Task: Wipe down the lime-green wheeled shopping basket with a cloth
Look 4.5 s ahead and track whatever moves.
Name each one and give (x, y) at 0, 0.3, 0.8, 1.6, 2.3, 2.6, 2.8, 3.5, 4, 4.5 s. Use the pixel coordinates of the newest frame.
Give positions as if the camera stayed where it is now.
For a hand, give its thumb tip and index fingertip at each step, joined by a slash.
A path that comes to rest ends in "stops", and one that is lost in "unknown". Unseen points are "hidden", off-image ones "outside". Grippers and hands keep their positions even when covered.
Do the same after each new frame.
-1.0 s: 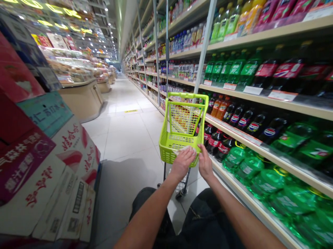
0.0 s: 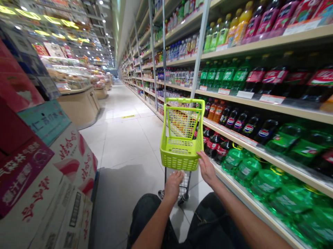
lime-green wheeled shopping basket: (182, 141) (184, 140) (183, 139) (183, 139) (183, 139) (181, 138) (181, 137) (176, 137) (178, 138) (180, 142)
small white cloth: (182, 174) (189, 170) (191, 173) (179, 149) (179, 149) (188, 145) (176, 154) (179, 155) (179, 150) (195, 157)
left hand: (181, 173)/(187, 169) (187, 173)/(192, 169) (195, 175)/(199, 173) (176, 155)/(180, 149) (177, 155)/(181, 149) (185, 154)/(185, 143) (175, 160)/(173, 147) (179, 165)/(183, 159) (164, 152)/(166, 152) (172, 157)/(171, 160)
right hand: (200, 158)/(196, 152) (204, 156)/(199, 152) (213, 153)/(206, 151) (196, 157)/(195, 148) (196, 159)/(198, 148) (187, 159)/(185, 149) (177, 158)/(178, 149) (179, 159)/(180, 153) (183, 161)/(174, 152) (199, 166)/(196, 156)

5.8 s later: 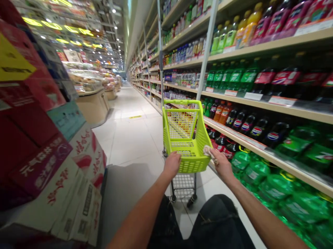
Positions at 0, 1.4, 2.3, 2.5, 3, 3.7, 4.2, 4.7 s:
small white cloth: (208, 151) (195, 153) (201, 153) (207, 152) (207, 155) (223, 156) (227, 154) (217, 148)
left hand: (180, 159)/(182, 160) (173, 160)/(173, 148) (184, 163)/(188, 155) (183, 162)/(186, 156) (181, 161)/(180, 162) (181, 151)/(189, 143) (172, 149)/(178, 138) (170, 149)/(175, 139)
right hand: (214, 159)/(208, 151) (197, 162)/(190, 154) (208, 161)/(201, 153) (209, 161)/(204, 151) (216, 163)/(209, 153) (231, 169)/(222, 157) (226, 163)/(222, 152) (214, 156)/(210, 145)

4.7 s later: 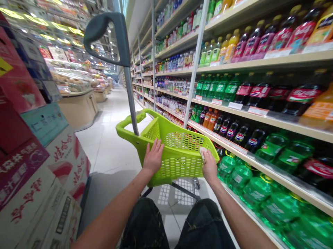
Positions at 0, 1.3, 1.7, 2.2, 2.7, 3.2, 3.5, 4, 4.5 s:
small white cloth: (203, 153) (180, 148) (189, 151) (211, 174) (207, 173) (198, 167) (189, 169) (180, 170) (174, 155)
left hand: (159, 155)/(164, 144) (151, 155)/(156, 142) (160, 157)/(162, 144) (161, 159)/(163, 144) (160, 160)/(163, 145) (160, 161)/(163, 147) (158, 173)/(162, 158) (152, 180)/(156, 165) (145, 178)/(148, 162)
right hand: (201, 161)/(197, 150) (186, 158)/(180, 149) (198, 163)/(192, 152) (214, 184)/(208, 173) (212, 182)/(205, 169) (204, 178)/(197, 166) (196, 177)/(188, 167) (187, 177)/(179, 167) (180, 169)/(173, 160)

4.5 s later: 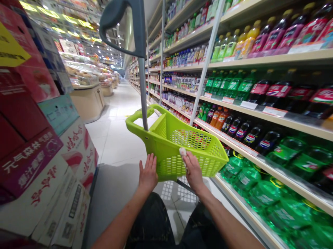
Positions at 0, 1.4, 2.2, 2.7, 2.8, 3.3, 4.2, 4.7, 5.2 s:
small white cloth: (183, 152) (146, 146) (163, 137) (180, 143) (191, 145) (223, 156) (221, 155) (209, 150) (199, 147)
left hand: (153, 173)/(156, 158) (141, 173)/(142, 158) (156, 150)/(156, 136) (170, 153)/(173, 141) (170, 153)/(173, 141) (180, 157)/(182, 146) (179, 160)/(183, 148) (176, 158)/(180, 146) (166, 151)/(168, 138)
right hand: (188, 167)/(181, 158) (150, 158)/(143, 152) (171, 148)/(165, 138) (187, 153)/(182, 144) (196, 156)/(191, 146) (219, 166)/(216, 155) (217, 165)/(213, 153) (208, 161)/(203, 149) (200, 157)/(196, 146)

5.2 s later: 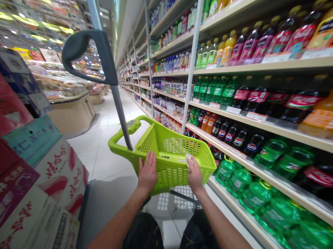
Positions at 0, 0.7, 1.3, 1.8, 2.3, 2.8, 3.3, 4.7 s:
small white cloth: (188, 159) (129, 135) (107, 103) (131, 161) (135, 166) (165, 154) (188, 159) (196, 160)
left hand: (154, 169)/(156, 155) (125, 157)/(129, 146) (122, 160)/(128, 147) (108, 163)/(117, 153) (120, 159)/(125, 149) (142, 163)/(145, 151) (159, 169)/(161, 156) (174, 172)/(176, 159)
right hand: (190, 170)/(185, 159) (136, 145)/(127, 136) (121, 121)/(108, 115) (136, 176)/(128, 172) (137, 177)/(129, 172) (169, 162)/(163, 154) (190, 169)/(184, 159) (197, 171)/(193, 160)

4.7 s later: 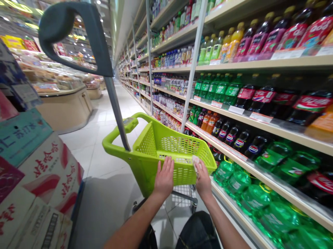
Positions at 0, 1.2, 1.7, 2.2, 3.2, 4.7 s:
small white cloth: (196, 161) (158, 159) (121, 143) (114, 136) (143, 171) (191, 167)
left hand: (171, 174)/(174, 160) (142, 169)/(143, 155) (116, 163)/(119, 147) (115, 165)/(119, 148) (133, 179)/(136, 163) (178, 183)/(185, 171)
right hand: (196, 173)/(192, 162) (166, 171)/(159, 160) (124, 146)/(115, 134) (120, 145)/(109, 139) (148, 180)/(140, 174) (197, 184)/(190, 173)

